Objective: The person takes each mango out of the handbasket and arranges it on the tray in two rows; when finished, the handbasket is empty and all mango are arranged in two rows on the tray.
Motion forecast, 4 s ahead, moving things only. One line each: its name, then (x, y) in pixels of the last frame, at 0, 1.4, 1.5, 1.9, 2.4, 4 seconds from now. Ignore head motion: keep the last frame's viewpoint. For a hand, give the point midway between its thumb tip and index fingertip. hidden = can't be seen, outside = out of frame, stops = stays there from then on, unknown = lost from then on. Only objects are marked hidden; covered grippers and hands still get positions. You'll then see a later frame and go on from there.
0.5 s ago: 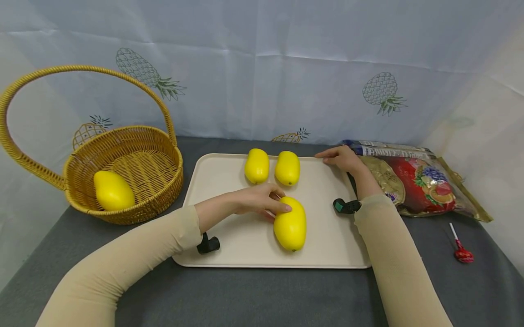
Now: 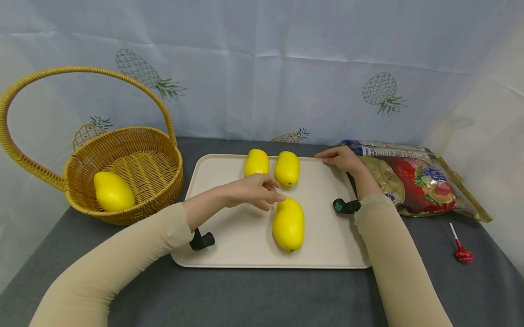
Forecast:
left hand: (282, 194) (225, 129) (218, 126) (161, 114) (133, 106) (119, 156)

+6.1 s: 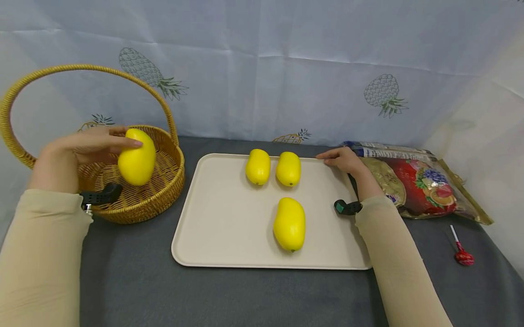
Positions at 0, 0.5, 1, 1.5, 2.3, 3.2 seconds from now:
yellow mango: (138, 157) (171, 148) (210, 163) (237, 183) (253, 214) hidden
left hand: (135, 136) (170, 128) (213, 143) (240, 164) (258, 196) unknown

